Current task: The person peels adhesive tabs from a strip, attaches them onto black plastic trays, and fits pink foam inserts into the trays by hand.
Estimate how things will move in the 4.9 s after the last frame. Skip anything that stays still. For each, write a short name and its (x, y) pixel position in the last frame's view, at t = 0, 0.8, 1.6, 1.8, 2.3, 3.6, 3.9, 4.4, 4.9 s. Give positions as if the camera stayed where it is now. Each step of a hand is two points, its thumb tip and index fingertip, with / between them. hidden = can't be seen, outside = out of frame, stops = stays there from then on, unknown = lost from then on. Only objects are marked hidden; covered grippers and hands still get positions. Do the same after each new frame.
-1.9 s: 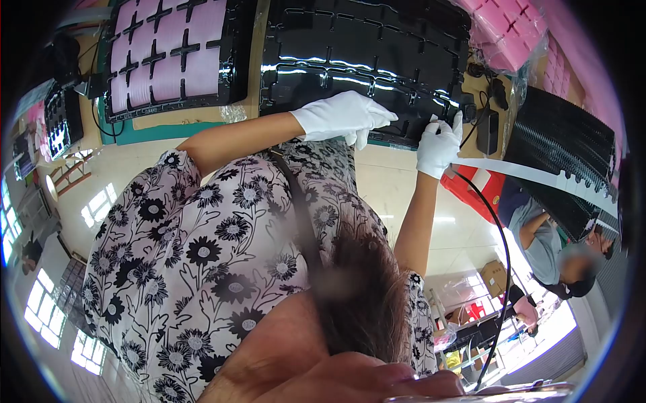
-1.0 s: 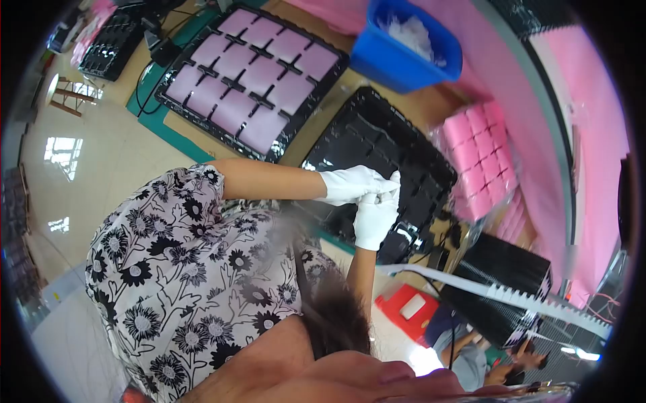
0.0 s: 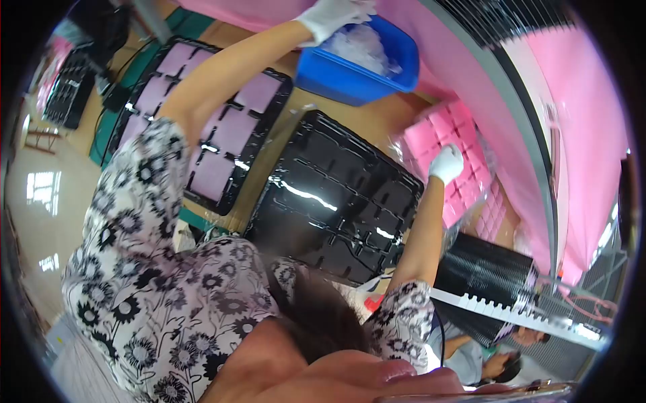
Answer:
pink foam insert: (447, 161) (451, 159) (461, 154) (456, 153) (384, 116) (281, 162) (311, 218) (317, 203) (324, 199)
left hand: (370, 25)/(380, 11) (370, 90)/(373, 99) (480, 99)/(470, 100) (459, 90)/(456, 85) (452, 110)/(456, 118) (277, 94)/(297, 96) (262, 161)/(265, 164) (292, 146)/(297, 144) (331, 128)/(329, 119)
right hand: (448, 146)/(449, 144) (446, 139)/(444, 139) (443, 141)/(446, 140) (417, 145)/(420, 142) (456, 109)/(433, 98) (351, 191)/(348, 187) (377, 233)/(377, 231) (384, 212)/(387, 203) (402, 194)/(410, 192)

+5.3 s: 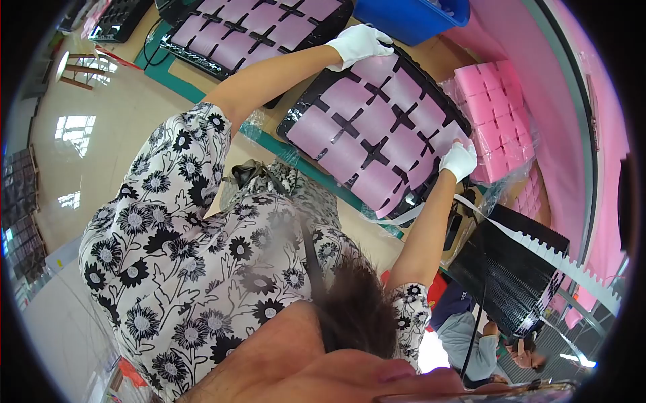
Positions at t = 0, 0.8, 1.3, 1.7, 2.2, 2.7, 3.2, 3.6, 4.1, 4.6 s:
left hand: (393, 54)/(391, 44) (390, 42)/(385, 27) (385, 46)/(381, 29) (385, 46)/(381, 30) (386, 46)/(381, 29) (384, 48)/(380, 27) (388, 47)/(385, 26) (389, 49)/(390, 25) (382, 78)/(385, 54) (367, 81)/(382, 71)
right hand: (457, 142)/(467, 139) (459, 132)/(469, 129) (462, 134)/(468, 129) (462, 134)/(470, 130) (461, 130)/(470, 127) (463, 130)/(475, 126) (462, 128)/(473, 126) (461, 132)/(472, 128) (447, 136)/(454, 129) (452, 154)/(462, 145)

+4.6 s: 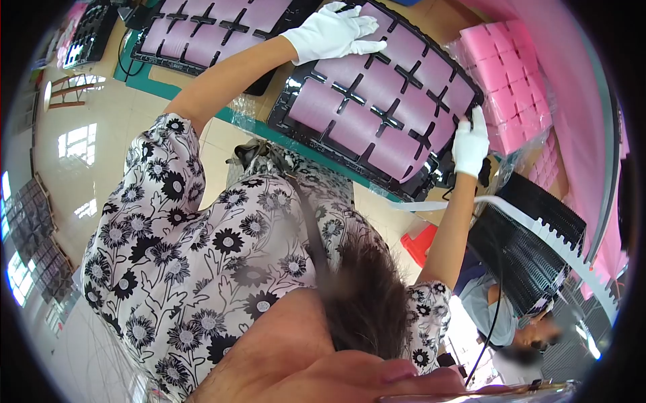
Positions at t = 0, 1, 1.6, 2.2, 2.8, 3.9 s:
left hand: (366, 45)/(381, 33) (384, 174)/(398, 140) (410, 153)/(415, 119) (416, 142)/(424, 103) (384, 180)/(401, 138) (337, 134)/(341, 90)
right hand: (466, 118)/(475, 109) (418, 179)/(423, 164) (418, 173)/(426, 155) (437, 127)/(443, 117) (403, 171)/(417, 158) (396, 175)/(415, 160)

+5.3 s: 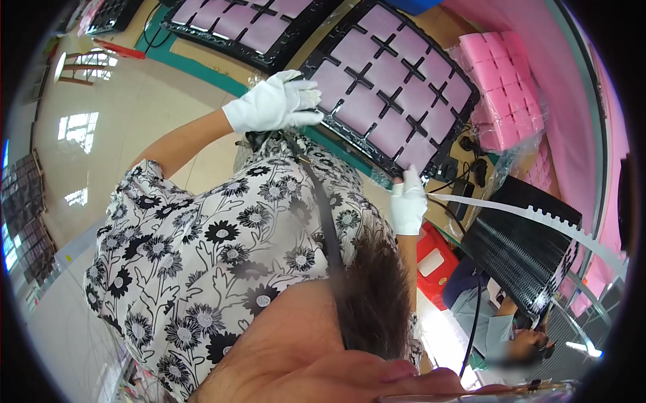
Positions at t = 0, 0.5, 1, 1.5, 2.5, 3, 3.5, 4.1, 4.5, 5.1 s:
left hand: (311, 117)/(319, 96) (312, 67)/(314, 51) (319, 54)/(314, 52) (303, 65)/(315, 54) (300, 68)/(313, 57) (308, 52)/(306, 51) (316, 53)/(311, 47) (330, 55)/(318, 46) (323, 68)/(324, 50) (325, 54)/(315, 49)
right hand: (396, 180)/(411, 170) (437, 158)/(435, 157) (429, 155)/(438, 157) (417, 150)/(429, 143) (405, 146)/(414, 134) (444, 160)/(448, 156) (443, 151)/(441, 151) (444, 145)/(442, 147) (441, 145)/(440, 146) (407, 96)/(423, 90)

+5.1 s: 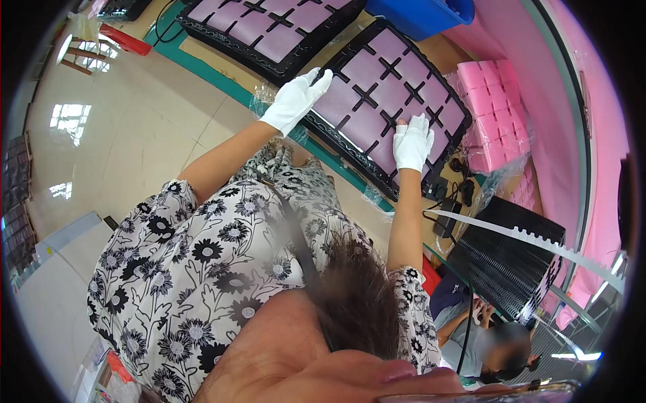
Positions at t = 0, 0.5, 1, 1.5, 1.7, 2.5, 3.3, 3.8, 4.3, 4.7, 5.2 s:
black plastic tray: (386, 105) (388, 103) (388, 108) (392, 109) (385, 108) (275, 18) (283, 28) (229, 14) stops
pink foam insert: (387, 103) (389, 101) (390, 106) (393, 107) (387, 106) (274, 15) (282, 26) (222, 20) stops
white adhesive tab strip: (517, 233) (517, 233) (517, 233) (517, 233) (517, 233) (517, 233) (517, 233) (517, 233) (517, 233) (532, 231) (506, 157)
left hand: (326, 78)/(315, 72) (330, 77)/(318, 70) (327, 78)/(317, 70) (331, 72)/(320, 65) (316, 64)/(309, 58) (179, 4)/(188, 6) (186, 29)/(191, 18) (166, 12)/(158, 10) (389, 74)/(399, 56) (473, 215)/(498, 176) (442, 151)/(448, 117)
right hand: (402, 122)/(417, 117) (391, 129)/(413, 124) (430, 168)/(443, 167) (433, 178)/(438, 176) (432, 179)/(439, 173) (324, 66)/(349, 64) (317, 87)/(351, 80) (336, 137)/(352, 116) (384, 223)/(384, 218) (470, 195)/(478, 189) (413, 116)/(419, 107)

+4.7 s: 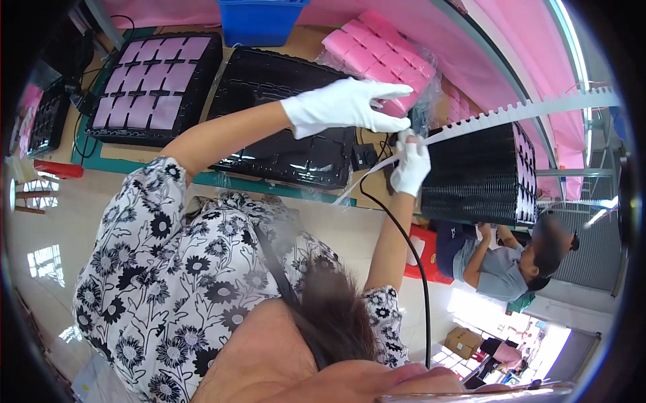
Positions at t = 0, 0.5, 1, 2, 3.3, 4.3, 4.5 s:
white adhesive tab strip: (474, 124) (377, 73) (325, 59) (328, 112) (334, 120) stops
small white adhesive tab: hidden hidden hidden hidden (329, 137) (346, 160) (347, 160)
left hand: (403, 127)/(408, 93) (355, 106)/(348, 84) (314, 80)/(322, 90) (319, 135)/(319, 148) (305, 136)/(312, 137) (306, 140)/(309, 143) (308, 140)/(310, 145)
right hand: (409, 139)/(415, 133) (326, 104)/(328, 95) (319, 118)/(329, 85) (327, 119)/(323, 114) (332, 144)/(331, 140) (352, 158)/(356, 159) (361, 158)/(364, 152)

